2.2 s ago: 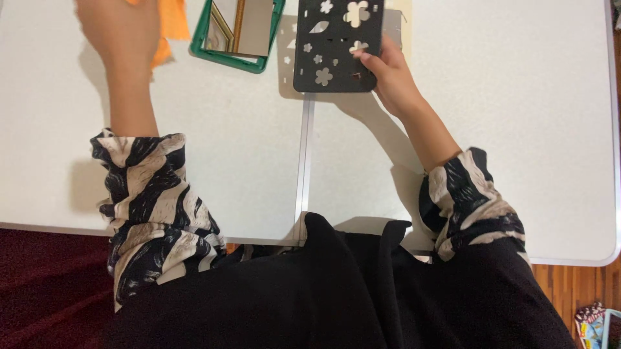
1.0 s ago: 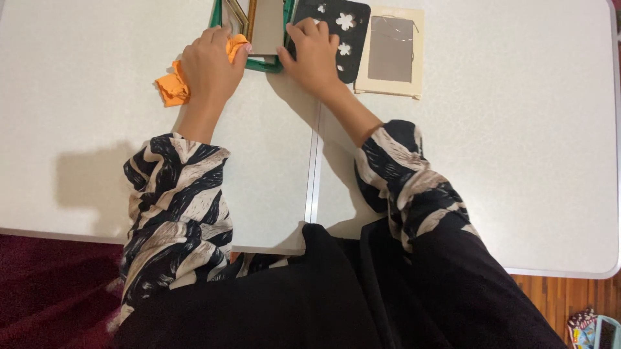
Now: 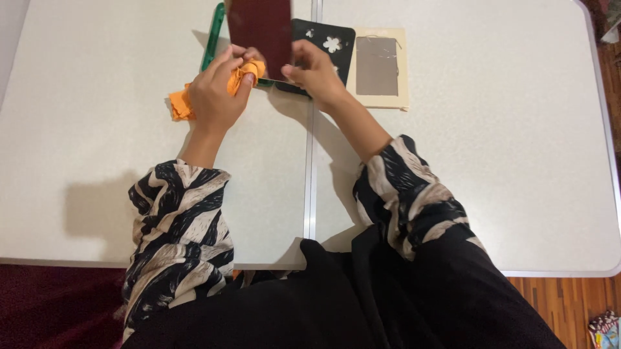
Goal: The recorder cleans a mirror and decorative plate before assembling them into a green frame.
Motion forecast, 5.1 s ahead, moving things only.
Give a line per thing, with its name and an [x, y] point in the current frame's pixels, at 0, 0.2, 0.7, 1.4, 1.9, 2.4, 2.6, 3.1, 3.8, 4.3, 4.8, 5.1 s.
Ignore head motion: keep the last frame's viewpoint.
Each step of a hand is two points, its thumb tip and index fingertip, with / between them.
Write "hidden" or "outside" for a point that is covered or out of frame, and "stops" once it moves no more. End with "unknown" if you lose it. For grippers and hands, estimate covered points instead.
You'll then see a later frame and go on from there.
orange cloth: [236, 80] [260, 65] [298, 74] [282, 80] [293, 42] [235, 64] [235, 60] [244, 55] [258, 60] [282, 44] [291, 51] [306, 45]
frameless mirror glass: [260, 37] [297, 46] [292, 48] [289, 52] [303, 78] [305, 87] [306, 89] [312, 95] [315, 111] [319, 81] [324, 79] [338, 70]
left hand: [248, 74]/[239, 60] [251, 49]/[244, 43] [326, 77]/[325, 80] [338, 79]/[343, 68] [280, 20]/[279, 14] [330, 51]/[292, 55] [324, 42]/[292, 54] [339, 80]/[321, 56] [349, 82]/[327, 70] [302, 55]/[289, 39] [315, 50]/[302, 52] [327, 50]/[319, 43]
right hand: [283, 69]/[286, 58] [317, 78]/[330, 74] [322, 92]/[320, 81] [325, 97]/[321, 92] [315, 100]/[314, 94] [316, 101]/[315, 98] [315, 105]/[314, 99] [319, 104]/[318, 94] [316, 108]/[318, 116] [320, 100]/[320, 111] [320, 99]/[326, 109] [327, 94]/[334, 107]

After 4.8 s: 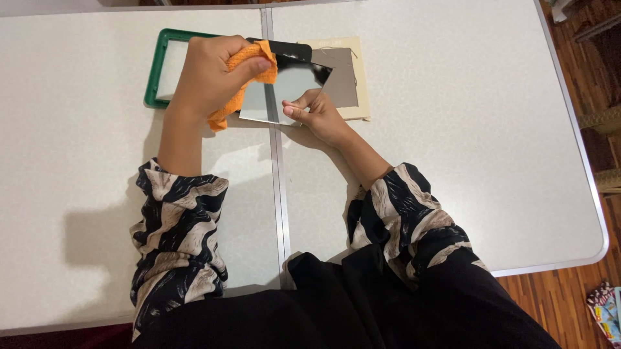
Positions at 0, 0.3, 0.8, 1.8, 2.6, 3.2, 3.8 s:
orange cloth: [244, 64] [259, 57] [259, 55] [255, 97] [255, 96] [258, 98] [245, 103]
frameless mirror glass: [281, 89] [293, 79] [293, 76] [287, 74] [293, 66] [296, 67] [284, 71]
left hand: [268, 60]/[256, 63] [280, 60]/[272, 53] [274, 45]/[258, 47] [274, 95]/[254, 91] [276, 94]/[257, 84] [282, 98]/[260, 83] [248, 85]/[251, 87]
right hand: [284, 108]/[292, 117] [291, 102]/[300, 114] [288, 99]/[295, 115] [290, 98]/[297, 111] [293, 92]/[314, 110] [296, 93]/[305, 104] [290, 99]/[305, 116]

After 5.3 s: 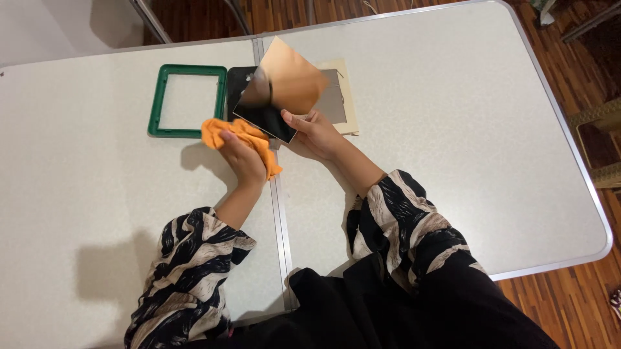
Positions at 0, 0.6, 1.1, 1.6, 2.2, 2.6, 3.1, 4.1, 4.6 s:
orange cloth: [244, 138] [273, 126] [240, 129] [221, 128] [214, 121] [234, 121] [245, 130] [253, 134] [239, 116]
frameless mirror glass: [279, 89] [281, 86] [281, 84] [280, 89] [276, 94] [272, 98] [291, 116] [304, 163] [286, 146]
left hand: [223, 134]/[239, 126] [315, 155]/[292, 121] [279, 130]/[282, 114] [262, 122]/[266, 110] [253, 115]/[255, 106] [268, 128]/[269, 118] [292, 140]/[289, 138] [300, 148]/[298, 143] [241, 123]/[223, 105]
right hand: [289, 113]/[282, 117] [299, 97]/[281, 107] [298, 99]/[281, 107] [292, 103]/[276, 114] [284, 114]/[280, 130] [279, 119]/[276, 132] [298, 138]/[321, 139] [305, 158]/[321, 156] [295, 160]/[323, 155]

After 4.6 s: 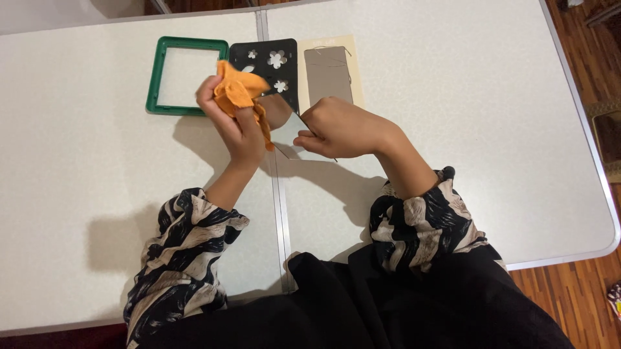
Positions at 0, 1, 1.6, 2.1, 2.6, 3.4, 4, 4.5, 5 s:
orange cloth: [241, 94] [226, 93] [150, 91] [151, 91] [148, 91] [139, 121] [230, 107] [217, 69] [231, 69]
frameless mirror glass: [289, 128] [274, 116] [261, 133] [262, 123] [259, 115] [259, 116] [262, 124] stops
green plastic frame: [188, 76] [188, 76] [188, 76] [188, 76] [188, 76] [155, 51] [285, 69] [259, 108] [248, 126]
left hand: [242, 101]/[224, 81] [209, 81]/[206, 74] [158, 84]/[130, 79] [157, 89]/[134, 83] [154, 96]/[135, 93] [126, 83]/[115, 90] [244, 111]/[231, 111] [218, 67]/[198, 59] [256, 92]/[245, 69]
right hand: [298, 143]/[328, 140] [300, 122]/[319, 128] [277, 130]/[287, 142] [279, 115]/[289, 114] [285, 111]/[294, 88] [290, 113]/[296, 100] [316, 63]/[313, 40] [285, 91]/[275, 69] [274, 111]/[261, 92]

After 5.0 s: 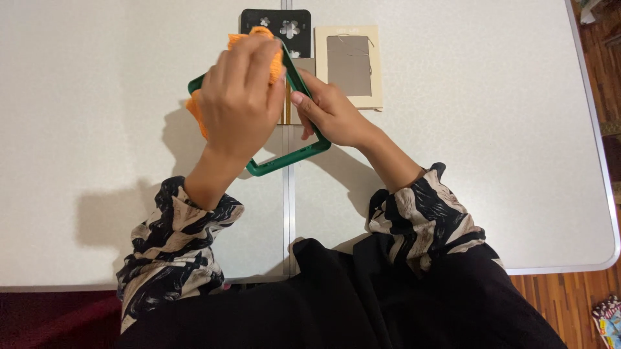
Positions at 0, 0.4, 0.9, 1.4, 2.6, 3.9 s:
orange cloth: [254, 44] [272, 73] [265, 69] [270, 72] [269, 74] [226, 91]
green plastic frame: [264, 107] [270, 107] [280, 114] [283, 105] [291, 100] [304, 89]
left hand: [276, 71]/[269, 45] [279, 81]/[283, 59] [286, 92]/[292, 74] [279, 70]/[272, 50] [276, 66]/[267, 55] [210, 49]/[230, 41]
right hand: [292, 93]/[279, 73] [287, 108]/[281, 78] [292, 126]/[289, 85] [307, 112]/[289, 73] [324, 100]/[294, 61] [337, 85]/[314, 48]

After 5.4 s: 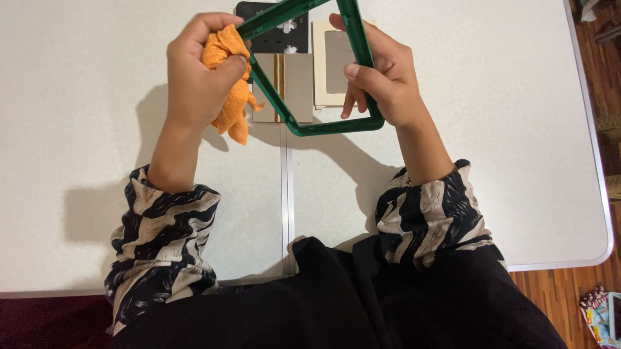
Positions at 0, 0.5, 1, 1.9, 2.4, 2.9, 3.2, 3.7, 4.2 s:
orange cloth: [231, 85] [243, 86] [250, 98] [257, 93] [275, 121] [268, 120] [276, 119] [293, 125] [289, 127]
green plastic frame: [309, 66] [309, 58] [302, 63] [311, 53] [334, 44] [326, 45] [337, 39] [331, 41] [320, 42]
left hand: [240, 53]/[236, 26] [232, 38]/[245, 33] [251, 56]/[257, 49] [253, 59]/[260, 36] [287, 88]/[300, 61] [286, 95]/[295, 70] [285, 85]/[294, 77] [277, 78]/[285, 65] [283, 88]/[273, 61]
right hand: [351, 67]/[337, 18] [358, 53]/[344, 7] [345, 60]/[329, 16] [361, 49]/[345, 12] [386, 35]/[373, 4] [377, 38]/[365, 8] [386, 35]/outside [379, 44]/outside [359, 62]/[370, 22]

